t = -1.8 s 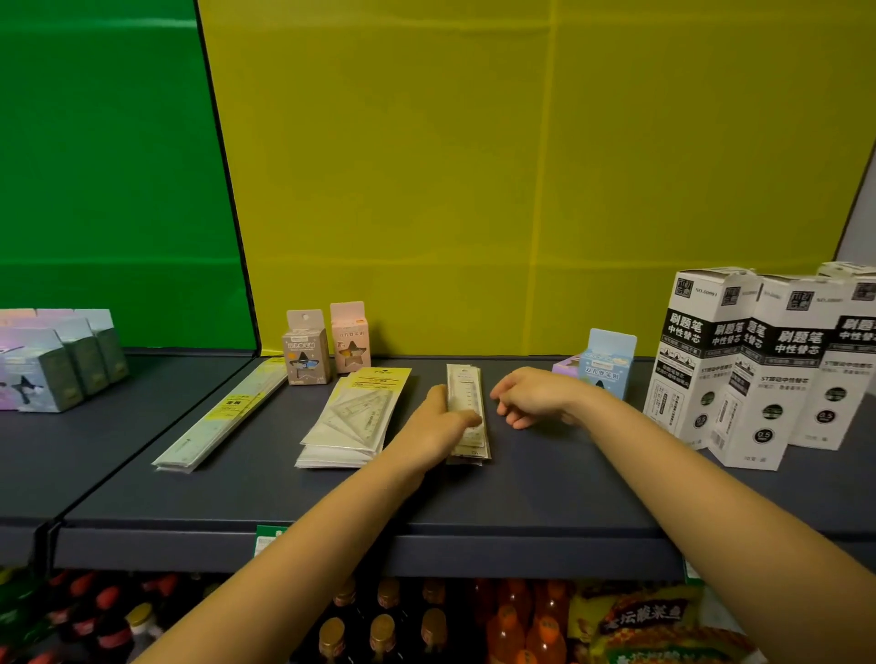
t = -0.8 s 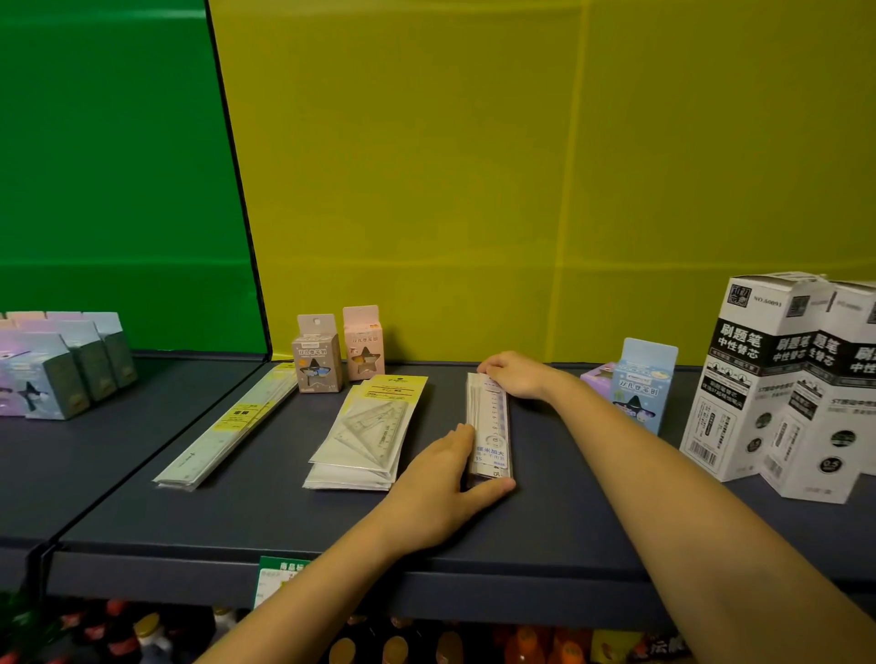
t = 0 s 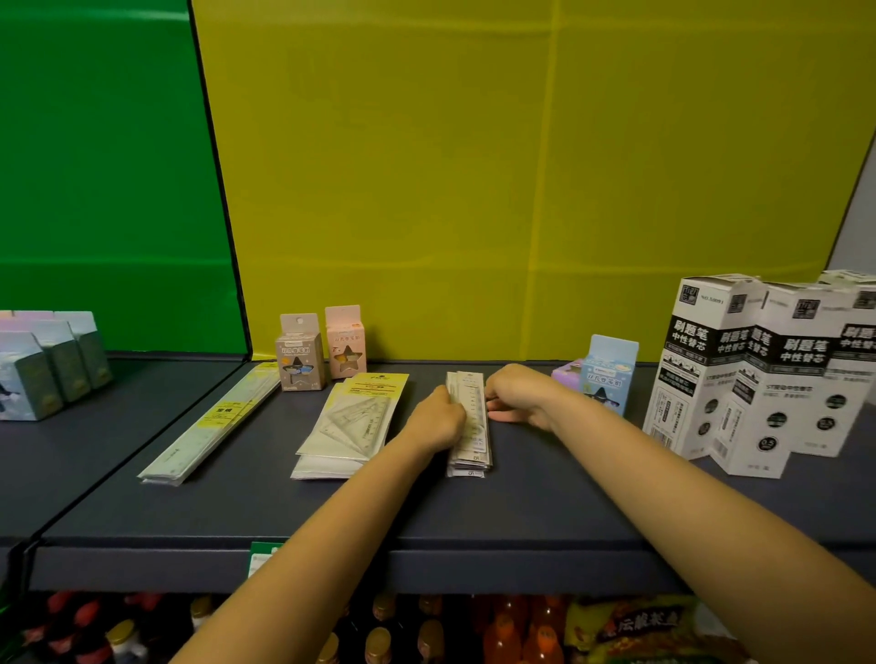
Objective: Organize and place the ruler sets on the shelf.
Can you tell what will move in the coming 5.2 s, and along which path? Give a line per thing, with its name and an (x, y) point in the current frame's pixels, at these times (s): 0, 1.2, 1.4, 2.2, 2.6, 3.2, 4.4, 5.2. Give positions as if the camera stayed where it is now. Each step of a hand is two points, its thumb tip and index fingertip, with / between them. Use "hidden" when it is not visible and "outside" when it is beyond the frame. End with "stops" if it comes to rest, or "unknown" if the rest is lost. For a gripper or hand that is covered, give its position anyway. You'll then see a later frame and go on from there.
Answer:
left hand: (454, 408)/(453, 404) (449, 422)/(442, 398) (449, 424)/(448, 405) (317, 409)/(317, 418) (326, 414)/(341, 403) (322, 425)/(338, 414) (326, 477)/(342, 417) (334, 411)/(344, 395)
right hand: (486, 392)/(475, 389) (497, 384)/(493, 400) (486, 391)/(469, 402) (376, 401)/(382, 404) (357, 414)/(346, 400) (365, 415)/(348, 417) (331, 482)/(348, 418) (374, 380)/(359, 399)

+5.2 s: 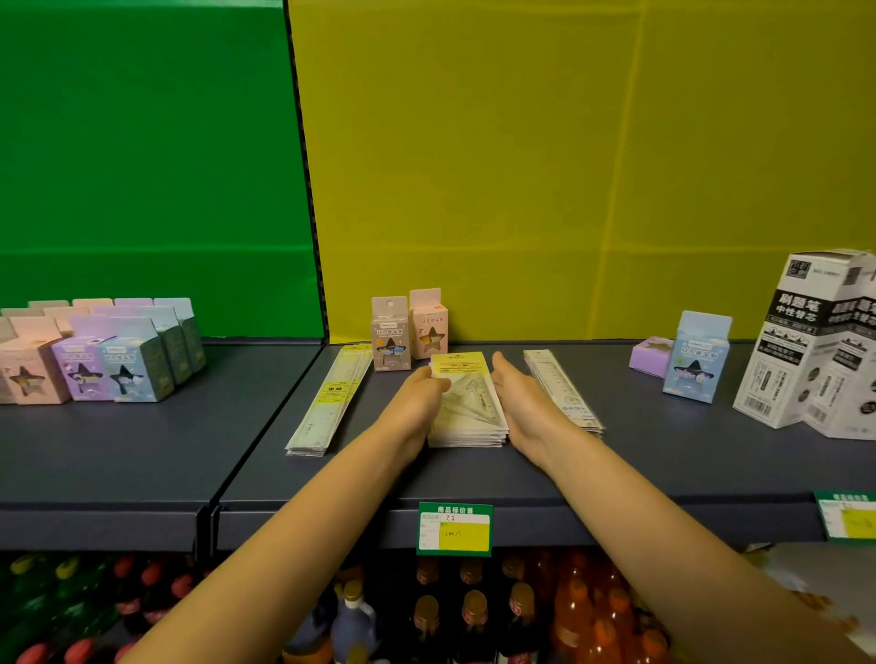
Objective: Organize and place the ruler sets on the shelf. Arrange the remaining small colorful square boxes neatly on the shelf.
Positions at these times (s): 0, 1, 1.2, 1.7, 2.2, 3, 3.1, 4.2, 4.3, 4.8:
small brown box with star window: (391, 340) (391, 340) (391, 340) (391, 340) (391, 340) (369, 300) (348, 284) outside stops
small pink box with star window: (428, 329) (428, 329) (428, 329) (428, 329) (428, 329) (422, 295) (411, 282) (18, 375) (6, 382) outside
left hand: (450, 386)/(449, 372) (325, 386)/(334, 394) (331, 380)/(334, 388) (337, 384)/(333, 366) (360, 346)/(346, 324) (375, 314)/(361, 290) (356, 295)/(340, 275) outside outside outside
right hand: (490, 356)/(466, 375) (365, 381)/(366, 383) (357, 380)/(353, 381) (335, 393)/(338, 383) (432, 332)/(432, 311) (421, 301)/(429, 278) (411, 286)/(419, 264) (9, 370)/(49, 329) outside/(37, 334) outside/(18, 343)

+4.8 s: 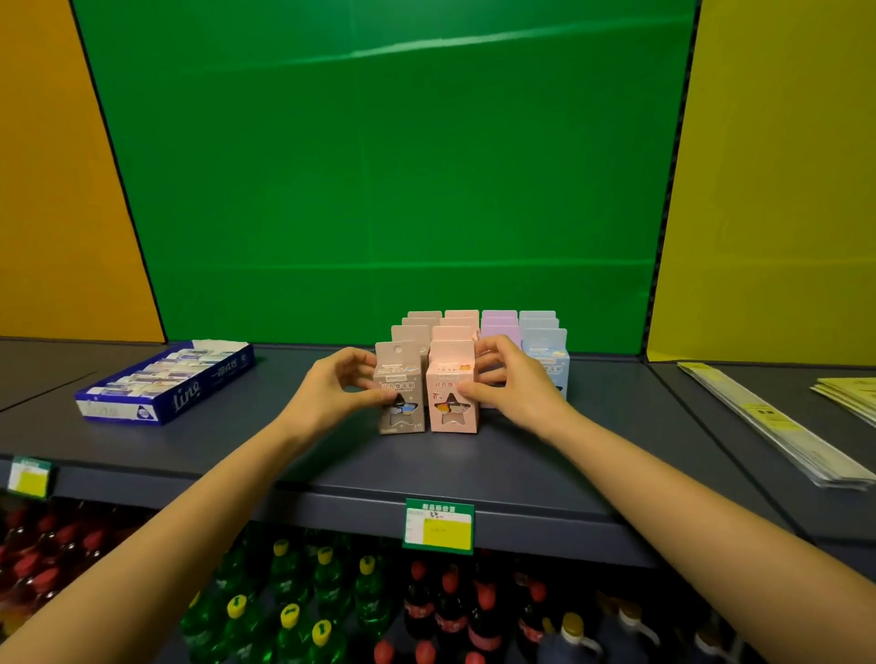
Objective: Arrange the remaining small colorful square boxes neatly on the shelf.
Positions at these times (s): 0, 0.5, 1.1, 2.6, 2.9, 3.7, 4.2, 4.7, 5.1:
left hand: (395, 392)/(386, 363) (397, 380)/(386, 354) (379, 376)/(370, 348) outside outside outside outside outside outside
right hand: (456, 385)/(469, 350) (453, 375)/(467, 349) (492, 363)/(490, 350) outside outside outside outside outside outside

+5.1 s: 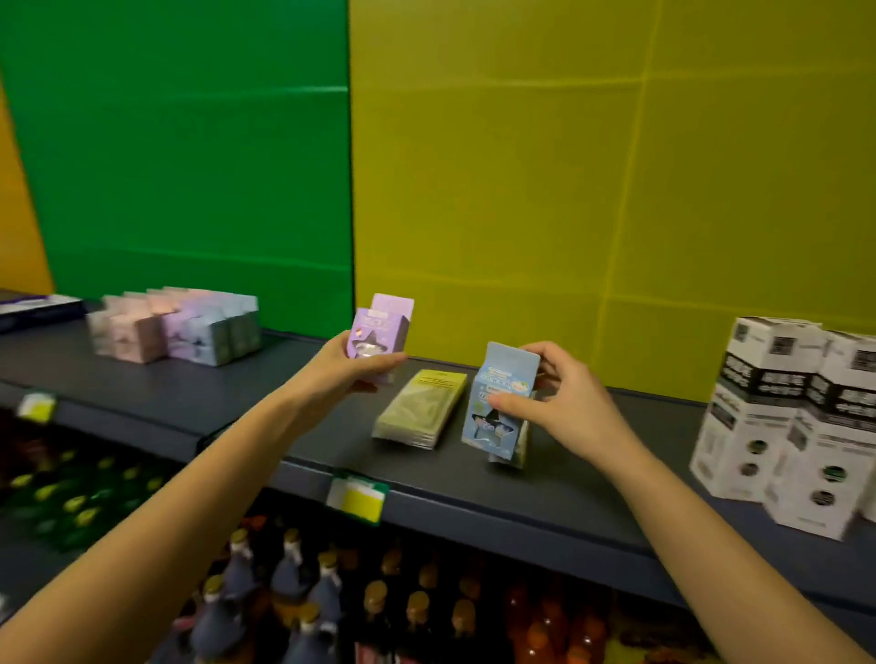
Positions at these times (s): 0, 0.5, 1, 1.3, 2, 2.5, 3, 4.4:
small brown box with star window: (104, 333) (104, 333) (104, 333) (104, 333) (104, 333) (104, 333) (109, 330) (132, 334)
small purple box with star window: (379, 337) (82, 376) (92, 358) (135, 337) (181, 344) stops
small blue box with star window: (500, 404) (234, 387) (168, 361) (177, 347) (175, 341) (173, 340) (218, 352) (218, 352)
left hand: (406, 360)/(400, 349) (86, 375)/(88, 369) (73, 353)/(86, 329) (117, 335)/(121, 305) (149, 330)/(165, 304) (107, 293)/(145, 267) (104, 283)/(145, 303) (118, 280)/(154, 301)
right hand: (486, 398)/(507, 359) (213, 378)/(239, 345) (142, 350)/(179, 319) (155, 337)/(185, 311) (168, 330)/(193, 305) (175, 316)/(206, 297) (227, 302)/(244, 320) (228, 301)/(242, 320)

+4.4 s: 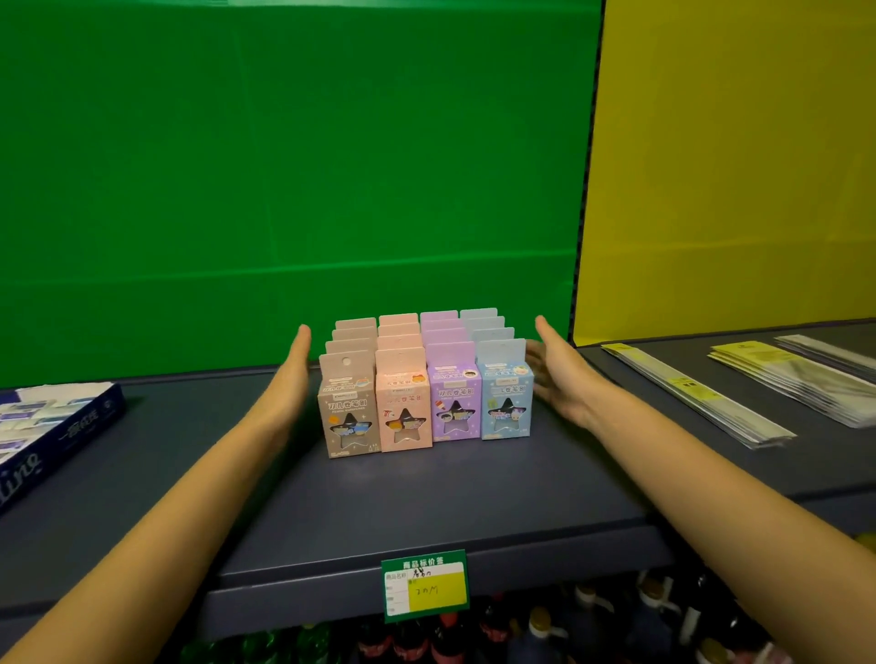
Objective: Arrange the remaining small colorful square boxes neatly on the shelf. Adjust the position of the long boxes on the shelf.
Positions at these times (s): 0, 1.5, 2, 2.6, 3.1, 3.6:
left hand: (315, 326)/(343, 348) outside outside outside outside outside
right hand: (527, 318)/(501, 343) outside outside outside outside outside

